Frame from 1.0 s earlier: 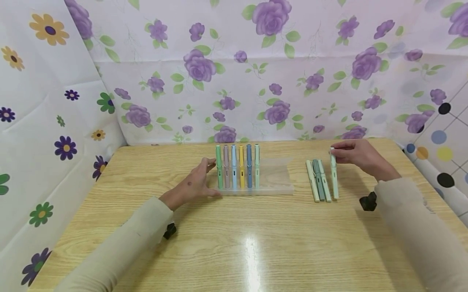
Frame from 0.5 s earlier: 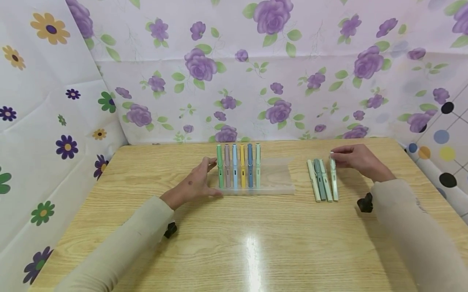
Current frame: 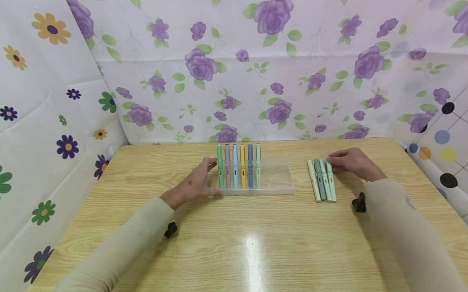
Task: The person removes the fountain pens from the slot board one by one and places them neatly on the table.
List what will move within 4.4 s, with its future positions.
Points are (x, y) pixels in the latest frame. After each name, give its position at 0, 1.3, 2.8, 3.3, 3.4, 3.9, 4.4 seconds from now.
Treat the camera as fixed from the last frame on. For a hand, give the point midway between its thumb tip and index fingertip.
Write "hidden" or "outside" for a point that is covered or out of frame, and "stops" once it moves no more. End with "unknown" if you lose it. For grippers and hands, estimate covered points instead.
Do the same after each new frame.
right hand: (322, 157) (323, 160) (283, 141) (265, 144) (262, 145) (256, 147) (254, 145)

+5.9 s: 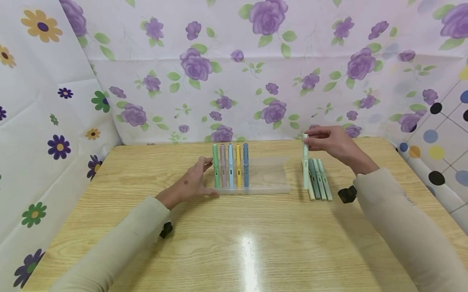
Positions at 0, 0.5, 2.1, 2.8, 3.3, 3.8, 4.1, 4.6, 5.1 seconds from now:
pale mint fountain pen: (306, 162) (327, 169) (332, 178) stops
right hand: (300, 137) (319, 142) (322, 156) (319, 160) (319, 162) (322, 155) (318, 149) (300, 143) (284, 138)

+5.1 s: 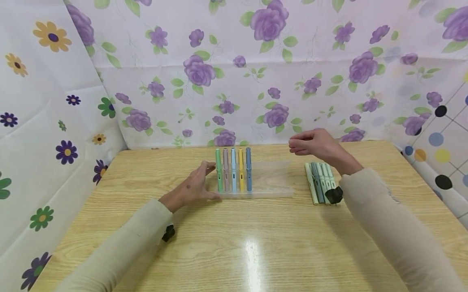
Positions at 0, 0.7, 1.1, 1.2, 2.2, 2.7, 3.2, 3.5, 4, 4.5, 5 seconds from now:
dark blue fountain pen: (249, 170) (249, 170) (249, 170) (249, 170) (249, 168) (260, 163) (276, 162) (285, 161) (298, 161) (314, 163) (329, 164)
right hand: (286, 141) (266, 144) (258, 146) (255, 148) (246, 150) (257, 143) (273, 140) (281, 140) (293, 138) (307, 139) (322, 140)

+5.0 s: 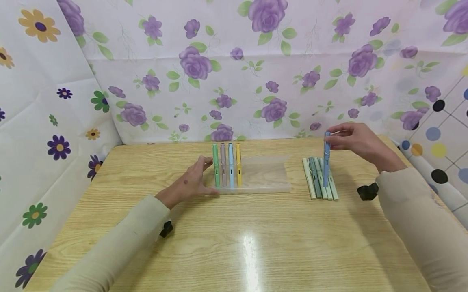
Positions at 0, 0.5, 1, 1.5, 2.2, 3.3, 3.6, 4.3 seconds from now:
dark blue fountain pen: (327, 160) (338, 164) (341, 172) (338, 176) (334, 177) stops
right hand: (321, 135) (331, 140) (335, 149) (330, 154) (325, 159) (328, 162) (330, 158) (309, 146)

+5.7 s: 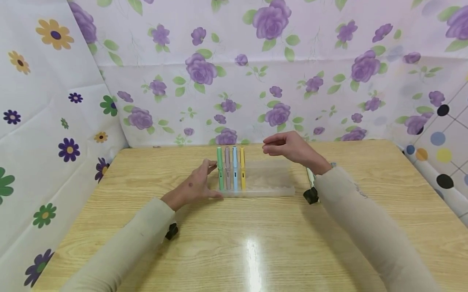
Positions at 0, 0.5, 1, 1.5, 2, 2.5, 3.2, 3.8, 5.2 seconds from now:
yellow fountain pen: (243, 169) (243, 169) (243, 169) (243, 167) (249, 164) (263, 163) (290, 162) (316, 163) (351, 177)
right hand: (261, 147) (247, 149) (239, 150) (238, 149) (245, 143) (258, 141) (287, 138) (310, 139) (341, 154)

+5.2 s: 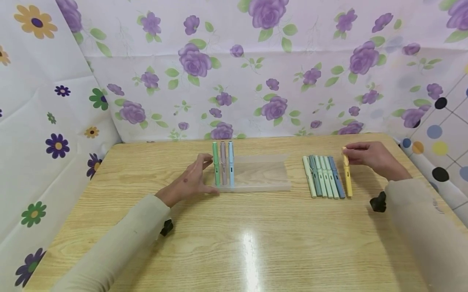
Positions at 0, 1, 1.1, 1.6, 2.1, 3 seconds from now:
right hand: (338, 149) (331, 158) (330, 158) (332, 159) (329, 146) (283, 141)

